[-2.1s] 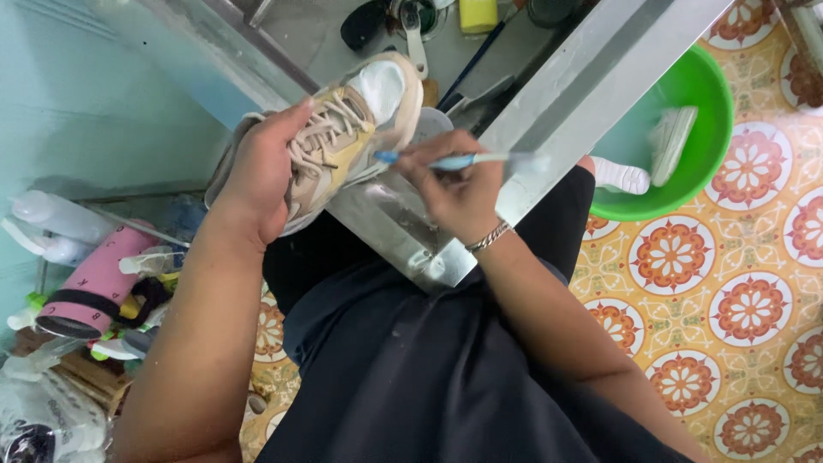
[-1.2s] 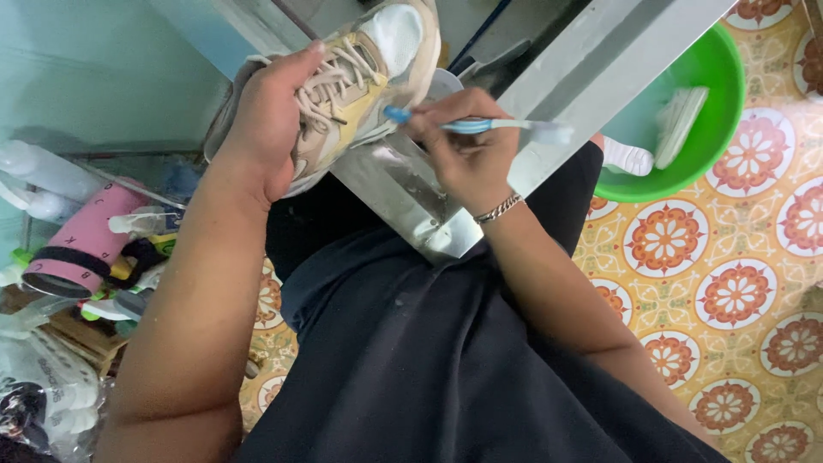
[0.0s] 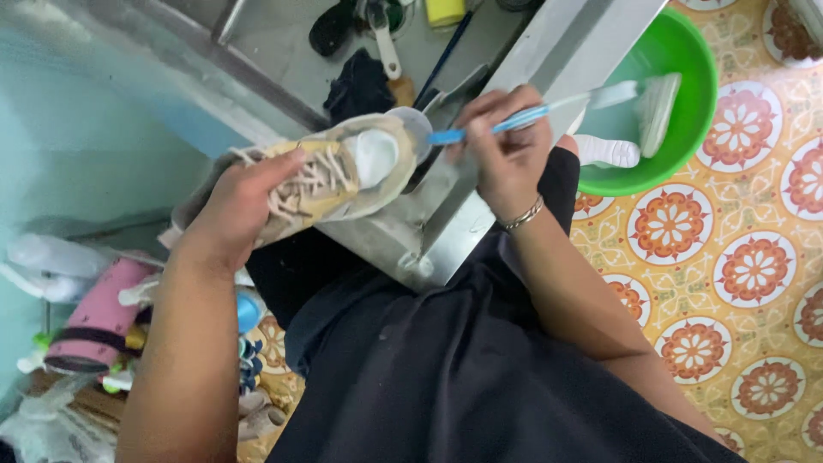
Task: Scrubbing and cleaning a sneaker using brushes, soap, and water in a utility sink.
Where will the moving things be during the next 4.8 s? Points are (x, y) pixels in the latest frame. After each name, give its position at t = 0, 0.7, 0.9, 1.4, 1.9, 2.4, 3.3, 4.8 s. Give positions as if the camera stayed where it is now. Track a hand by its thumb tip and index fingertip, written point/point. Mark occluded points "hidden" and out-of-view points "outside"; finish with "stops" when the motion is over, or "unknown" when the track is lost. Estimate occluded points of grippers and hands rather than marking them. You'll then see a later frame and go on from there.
beige and yellow sneaker with white toe: (312, 183) (315, 187) (313, 188) (310, 184) (312, 187) (319, 194) (259, 70) outside
blue and white toothbrush: (530, 116) (506, 137) (502, 140) (503, 140) (507, 139) (510, 132) (500, 102) (477, 60)
left hand: (295, 156)/(324, 166) (295, 164)/(320, 168) (294, 165)/(321, 167) (293, 162)/(321, 168) (298, 163)/(321, 172) (299, 170)/(325, 174) (239, 60)/(259, 61) outside
right hand: (479, 119)/(498, 118) (444, 147)/(463, 143) (446, 154)/(464, 148) (447, 156)/(467, 153) (451, 149)/(472, 145) (448, 141)/(471, 141) (453, 100)/(469, 104) (429, 59)/(448, 71)

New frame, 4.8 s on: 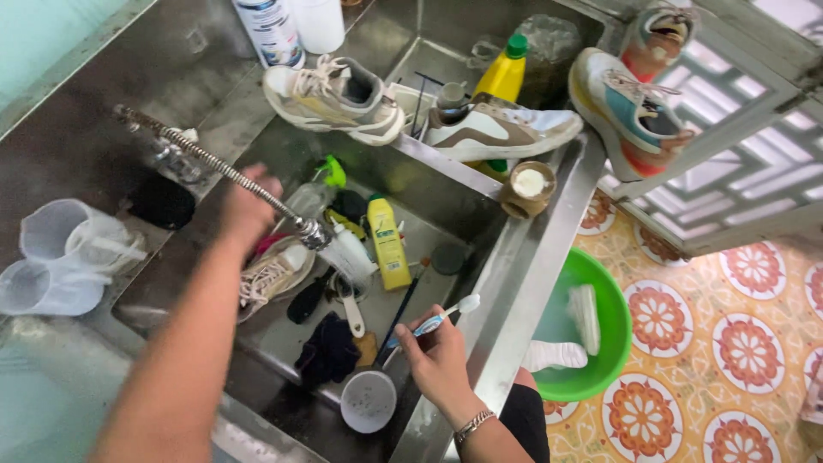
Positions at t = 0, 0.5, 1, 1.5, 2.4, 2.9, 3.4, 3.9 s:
blue and white toothbrush: (435, 322) (423, 312) (401, 277) (356, 259) (359, 282) (358, 289) (352, 290) (356, 311)
left hand: (277, 184)/(265, 169) (334, 244)/(326, 232) (293, 246)/(314, 249) (294, 247)/(314, 245) (309, 240)/(329, 240) (318, 234)/(331, 231) (351, 243)/(340, 223) (356, 237)/(342, 239)
right hand: (397, 328)/(414, 333) (392, 321)/(402, 318) (390, 281)/(382, 287) (341, 255)/(337, 260) (349, 279)/(338, 284) (348, 293)/(333, 301) (343, 285)/(340, 302) (341, 277)/(336, 273)

